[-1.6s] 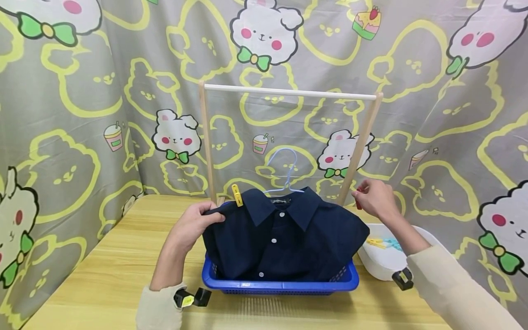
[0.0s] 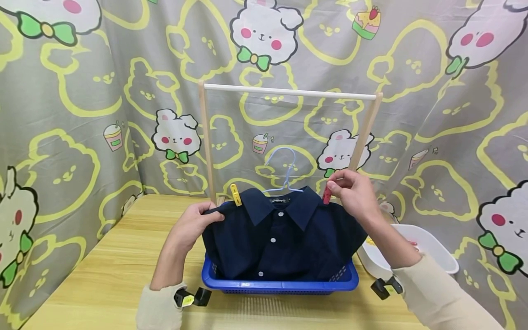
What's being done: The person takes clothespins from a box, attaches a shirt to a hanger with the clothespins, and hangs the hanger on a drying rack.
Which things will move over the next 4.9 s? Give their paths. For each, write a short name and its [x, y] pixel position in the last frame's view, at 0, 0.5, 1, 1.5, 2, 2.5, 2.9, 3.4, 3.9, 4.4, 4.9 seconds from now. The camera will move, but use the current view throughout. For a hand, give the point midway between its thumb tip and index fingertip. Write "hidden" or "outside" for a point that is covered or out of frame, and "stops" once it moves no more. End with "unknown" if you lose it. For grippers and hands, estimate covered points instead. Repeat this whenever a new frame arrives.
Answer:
right hand: [330, 183] [330, 184] [329, 187] [327, 187] [326, 187] [324, 187] [327, 193] [330, 205] [332, 211] [337, 205] [333, 206]

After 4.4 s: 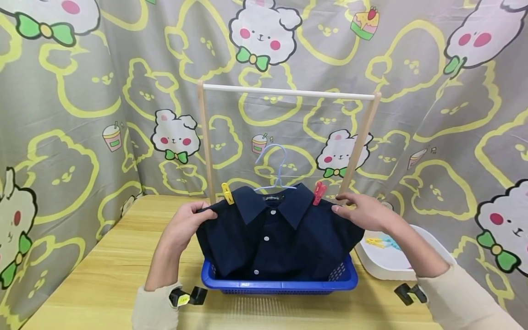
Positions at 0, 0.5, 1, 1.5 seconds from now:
right hand: [335, 205] [332, 206] [328, 215] [332, 217]

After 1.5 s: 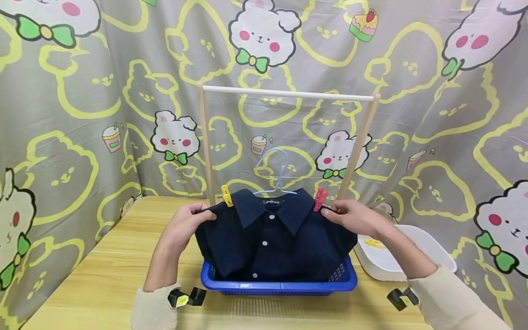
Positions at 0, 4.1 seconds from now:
left hand: [210, 219] [206, 200]

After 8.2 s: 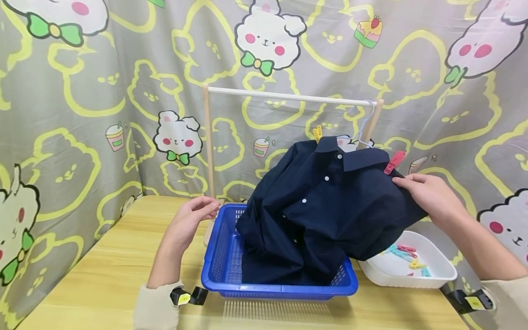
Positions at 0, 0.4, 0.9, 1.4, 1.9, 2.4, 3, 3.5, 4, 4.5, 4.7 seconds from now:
left hand: [217, 205] [210, 207] [213, 221] [219, 230] stops
right hand: [402, 183] [402, 180] [403, 181] [402, 183] [402, 183] [402, 183] [408, 169] [350, 164] [278, 188] [253, 216] [250, 228]

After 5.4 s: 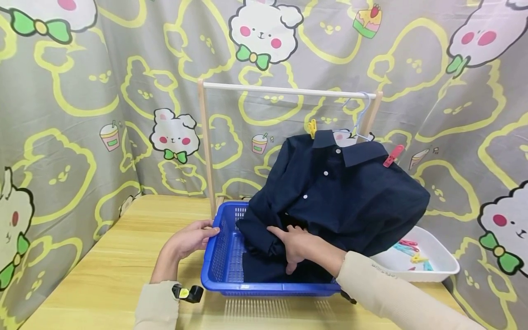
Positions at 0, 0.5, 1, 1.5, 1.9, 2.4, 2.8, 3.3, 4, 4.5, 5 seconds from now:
navy button-up shirt: [328, 204] [330, 204] [333, 205] [335, 206] [336, 207] [337, 206] [338, 205] [339, 203] [341, 197] [344, 195] [346, 195]
right hand: [276, 251] [288, 255] [292, 259] [293, 257] [294, 256] [296, 253] [298, 245] [306, 231] [322, 205] [333, 197] [337, 194]

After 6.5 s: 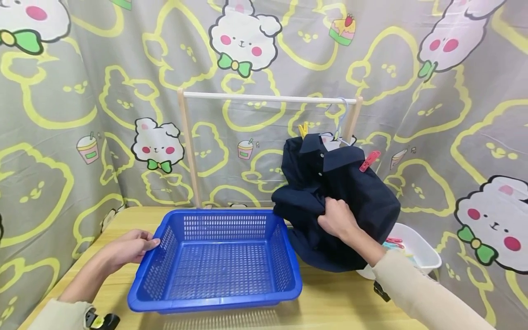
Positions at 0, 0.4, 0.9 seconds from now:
right hand: [327, 214] [321, 226] unknown

